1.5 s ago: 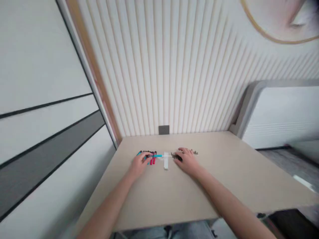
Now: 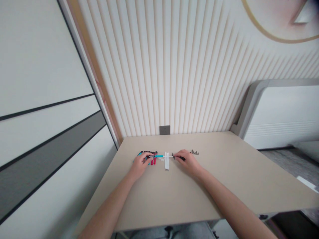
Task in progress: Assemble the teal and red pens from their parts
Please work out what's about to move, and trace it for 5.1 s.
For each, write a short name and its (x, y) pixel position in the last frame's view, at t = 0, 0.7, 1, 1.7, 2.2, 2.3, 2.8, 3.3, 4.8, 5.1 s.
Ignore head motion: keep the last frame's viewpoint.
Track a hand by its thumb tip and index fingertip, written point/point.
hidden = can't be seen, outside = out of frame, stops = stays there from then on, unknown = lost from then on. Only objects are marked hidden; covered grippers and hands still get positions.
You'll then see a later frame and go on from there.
black pen grip: hidden hidden hidden hidden hidden hidden hidden (176, 152) (171, 158) (171, 158)
right hand: (177, 158)/(173, 158) (176, 158)/(173, 157) (176, 158)/(172, 159) (174, 161)/(170, 156) (178, 161)/(177, 155) (178, 161)/(178, 155) (181, 152)/(179, 154) (180, 153)/(177, 152) (172, 162)/(171, 157) (173, 160)/(172, 159)

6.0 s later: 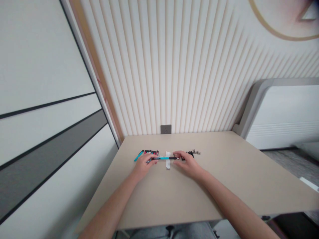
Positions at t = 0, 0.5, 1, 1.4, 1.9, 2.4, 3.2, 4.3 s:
small metal pen tip: hidden hidden hidden hidden hidden hidden (184, 149) (177, 158)
right hand: (175, 161)/(174, 156) (174, 161)/(174, 159) (175, 160)/(174, 160) (176, 158)/(179, 168) (177, 155)/(178, 165) (195, 151)/(192, 149) (185, 151)/(183, 150) (178, 155)/(179, 165)

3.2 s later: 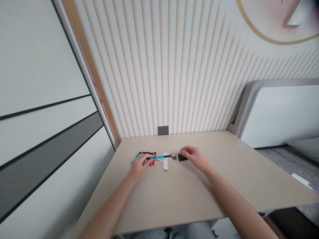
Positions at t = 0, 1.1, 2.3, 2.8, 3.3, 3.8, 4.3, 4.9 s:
small metal pen tip: (181, 150) (174, 159) (175, 159) (174, 159) hidden hidden hidden (177, 155)
right hand: (182, 151)/(180, 151) (175, 156)/(176, 166) (175, 158)/(176, 167) (175, 159)/(174, 161) (172, 163)/(171, 161) (174, 161)/(172, 159) (174, 160)/(171, 158) (173, 158)/(171, 155)

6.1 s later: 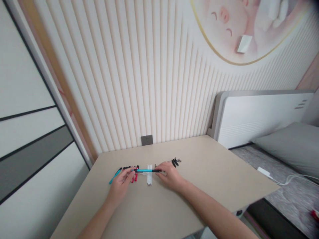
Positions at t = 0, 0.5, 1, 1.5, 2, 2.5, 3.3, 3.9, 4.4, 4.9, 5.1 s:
teal pen barrel: (143, 171) (174, 142) (187, 140) (197, 139) (196, 138) (197, 142) stops
black pen grip: (156, 171) (182, 147) (193, 145) (201, 143) (200, 142) (201, 145) stops
teal pen barrel: (115, 176) (115, 176) (115, 176) (115, 176) (115, 176) (115, 176) (110, 170) (118, 171) (127, 171) (137, 176) (139, 177)
left hand: (133, 172)/(136, 170) (131, 175)/(133, 170) (128, 179)/(132, 173) (111, 172)/(113, 168) (115, 172)/(114, 170) (118, 177)/(119, 174) (111, 171)/(104, 161) (116, 174)/(111, 172) (125, 174)/(124, 172) (132, 179)/(134, 175) (134, 181)/(136, 178)
right hand: (156, 174)/(154, 172) (183, 151)/(182, 150) unknown

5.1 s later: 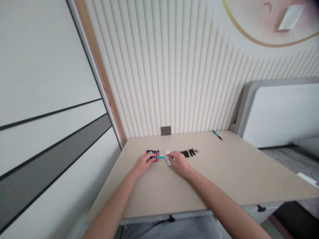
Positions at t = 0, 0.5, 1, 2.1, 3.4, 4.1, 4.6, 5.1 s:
right hand: (169, 158)/(166, 157) (167, 160)/(164, 159) (166, 159)/(164, 154) (176, 160)/(175, 162) (178, 153)/(177, 155) (176, 153)/(173, 155) (172, 158)/(168, 158) (170, 158)/(168, 157)

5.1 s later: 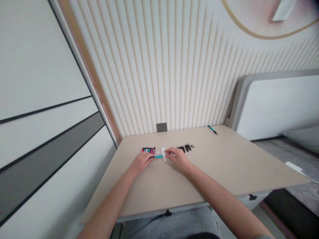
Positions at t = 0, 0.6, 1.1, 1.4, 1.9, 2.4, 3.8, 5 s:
teal pen barrel: (158, 157) (156, 155) (155, 154) (155, 155) (155, 155) (152, 152) (154, 154) (153, 155)
black pen grip: hidden hidden (177, 150) (177, 150) (179, 149) (171, 147) (168, 152) (166, 151)
left hand: (154, 160)/(155, 157) (152, 158)/(153, 156) (151, 157)/(152, 156) (151, 157)/(152, 155) (151, 157)/(152, 156) (149, 155)/(150, 152) (151, 156)/(151, 154) (151, 159)/(159, 154)
right hand: (166, 155)/(164, 154) (171, 148)/(168, 147) (177, 151)/(177, 148) (176, 152)/(176, 149) (178, 150)/(178, 152) (173, 149)/(171, 148) (170, 153)/(167, 152) (169, 152)/(165, 152)

